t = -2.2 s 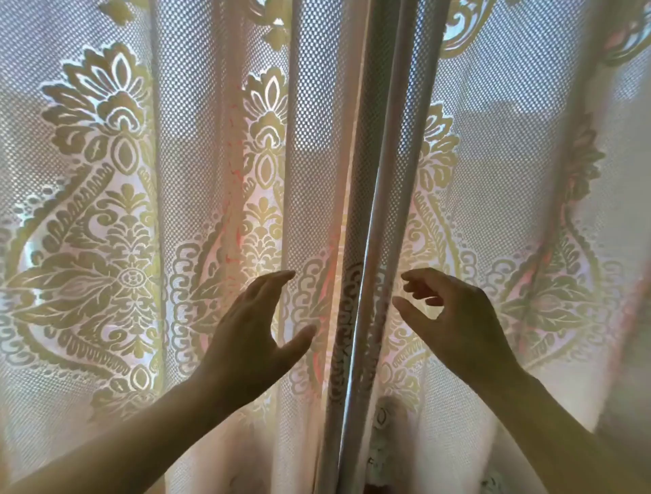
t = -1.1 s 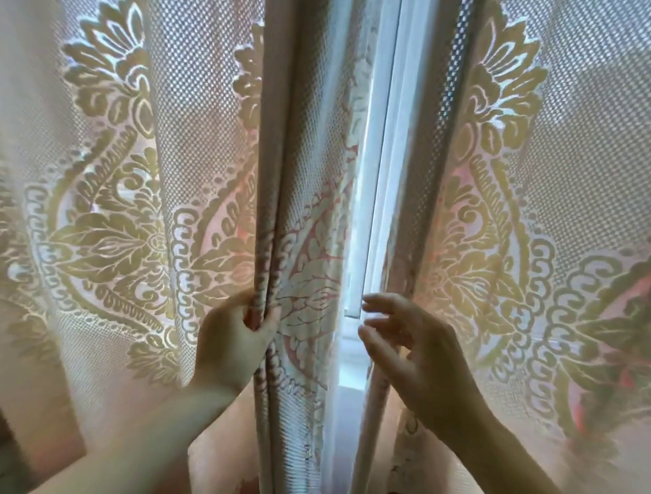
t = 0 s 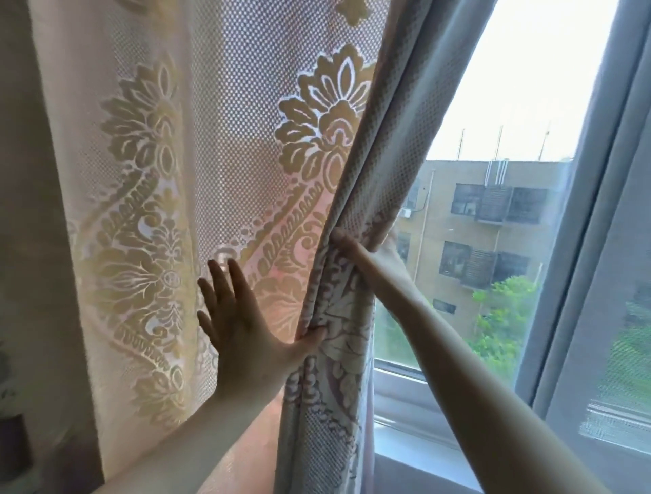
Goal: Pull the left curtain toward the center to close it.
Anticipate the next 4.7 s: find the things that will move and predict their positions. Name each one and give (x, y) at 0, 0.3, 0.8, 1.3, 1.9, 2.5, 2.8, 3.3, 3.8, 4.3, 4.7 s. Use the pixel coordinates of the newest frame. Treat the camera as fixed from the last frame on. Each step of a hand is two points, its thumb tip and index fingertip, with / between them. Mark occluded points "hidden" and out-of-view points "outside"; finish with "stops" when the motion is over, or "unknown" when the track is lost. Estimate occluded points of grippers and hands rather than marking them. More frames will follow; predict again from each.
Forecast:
pink patterned curtain: (254, 224) (224, 209) (158, 192) (93, 180) outside outside outside outside outside outside outside
left hand: (328, 328)/(230, 257) (283, 309)/(181, 246) (228, 278)/(127, 226) (157, 271)/(57, 235) (35, 247)/outside outside outside outside outside outside outside
right hand: (331, 238)/(378, 208) (278, 213)/(319, 190) (190, 186)/(225, 167) (103, 169)/(166, 140) outside/(48, 113) outside/(5, 117) outside/(12, 125) outside outside outside outside

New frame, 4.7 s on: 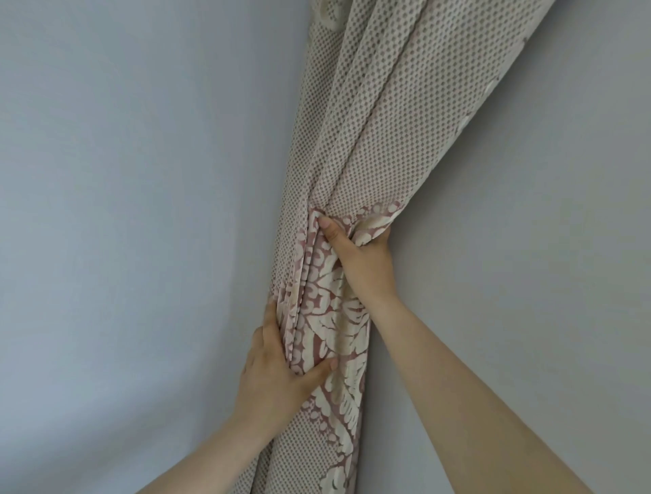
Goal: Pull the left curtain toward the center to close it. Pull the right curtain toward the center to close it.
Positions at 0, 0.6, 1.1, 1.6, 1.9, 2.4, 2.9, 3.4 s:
pink patterned curtain: (325, 250) (341, 253) (406, 279) (453, 296) (436, 308) (357, 300) (199, 294) (199, 294)
left hand: (340, 358)/(274, 293) (343, 399)/(292, 344) outside/(351, 394) outside/(396, 472) outside/(393, 457) outside/(331, 365) outside/(231, 420) outside
right hand: (321, 218)/(368, 199) (317, 266)/(354, 244) (420, 322)/(452, 288) (520, 405)/(536, 330) (518, 409)/(532, 341) (423, 371)/(468, 331) (349, 486)/(436, 463) unknown

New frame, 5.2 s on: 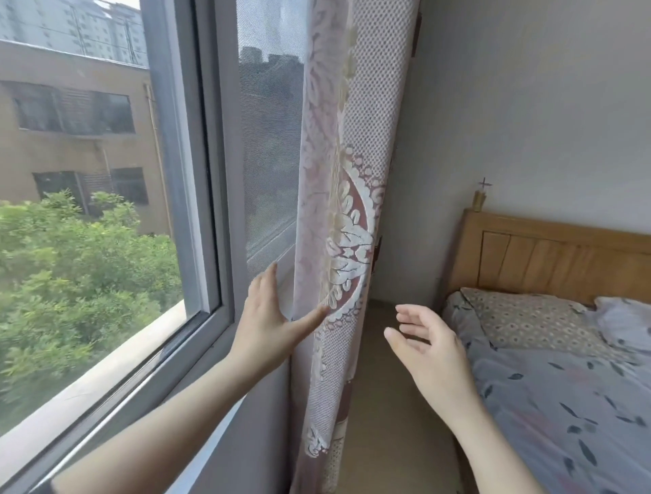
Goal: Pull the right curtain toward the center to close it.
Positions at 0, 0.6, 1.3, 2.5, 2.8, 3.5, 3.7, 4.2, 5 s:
pink patterned curtain: (344, 224) (345, 190) (370, 182) (370, 157) (372, 148) (366, 149) (359, 152) (356, 147) (363, 139)
left hand: (329, 309)/(276, 257) (381, 193)/(331, 164) (391, 171)/(389, 176) (392, 150)/(380, 140) (397, 145)/(388, 138) (394, 143)/(379, 135) (382, 142)/(366, 132) (376, 142)/(370, 138) (378, 159)/(373, 154)
right hand: (388, 332)/(394, 310) (390, 262)/(409, 237) (383, 225)/(413, 207) (361, 191)/(392, 181) (373, 184)/(395, 170) (378, 180)/(382, 170) (368, 178)/(370, 169) (362, 167)/(363, 159) (373, 164)/(373, 157)

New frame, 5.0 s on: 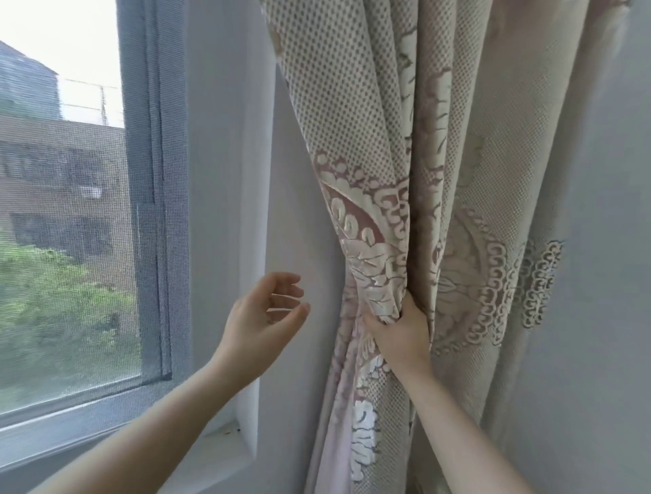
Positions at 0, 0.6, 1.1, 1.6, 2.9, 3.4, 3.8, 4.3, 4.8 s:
pink patterned curtain: (432, 224) (475, 230) (483, 231) (513, 222) (516, 223) (546, 221) (558, 220) (544, 218) (522, 229)
left hand: (306, 305)/(303, 282) (351, 317)/(349, 297) (378, 310)/(377, 294) (420, 297)/(418, 284) (476, 281)/(473, 270) (536, 233)/(497, 212) (549, 215)/(515, 203) (533, 207)/(523, 207) (503, 222)/(490, 220)
right hand: (362, 309)/(378, 284) (401, 298)/(412, 271) (414, 284)/(419, 262) (440, 278)/(444, 262) (510, 273)/(512, 261) (502, 287)/(510, 271) (516, 287)/(521, 265) (520, 266)/(516, 252) (493, 291)/(500, 274)

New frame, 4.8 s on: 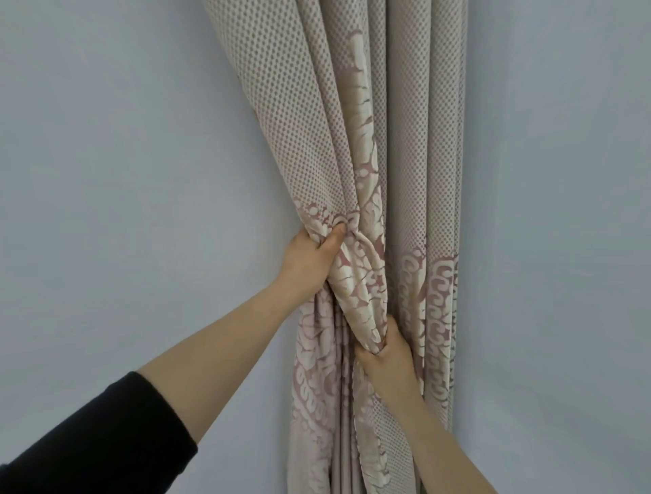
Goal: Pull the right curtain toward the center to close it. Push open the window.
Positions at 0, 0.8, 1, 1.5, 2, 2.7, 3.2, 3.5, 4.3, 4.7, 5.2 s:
pink patterned curtain: (371, 234) (185, 349) outside hidden hidden hidden hidden hidden hidden hidden hidden
left hand: (340, 225)/(333, 221) (126, 373)/(99, 338) outside unknown
right hand: (357, 345)/(361, 316) outside outside unknown

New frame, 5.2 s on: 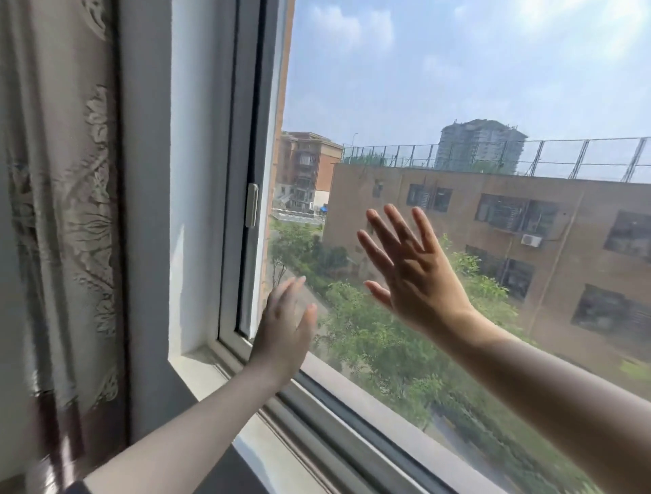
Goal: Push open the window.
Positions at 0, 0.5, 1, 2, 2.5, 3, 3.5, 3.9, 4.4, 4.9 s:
sliding glass window sash: (448, 234) (457, 268) (465, 251) (299, 206) (321, 205) (331, 211) (335, 218) (344, 230) (381, 239) (459, 256)
left hand: (313, 302)/(304, 272) (349, 295)/(326, 265) (308, 319)/(311, 296) (147, 296)/(158, 284) (161, 274)/(169, 263) (165, 279)/(174, 267) (167, 280)/(176, 270) (175, 295)/(184, 285) (189, 299)/(199, 287) (242, 315)/(251, 301)
right hand: (364, 282)/(365, 226) (373, 290)/(369, 233) (396, 300)/(398, 261) (216, 280)/(218, 267) (236, 249)/(237, 246) (237, 254)/(243, 251) (244, 258)/(248, 251) (257, 264)/(260, 256) (282, 282)/(281, 273) (311, 286)/(305, 274)

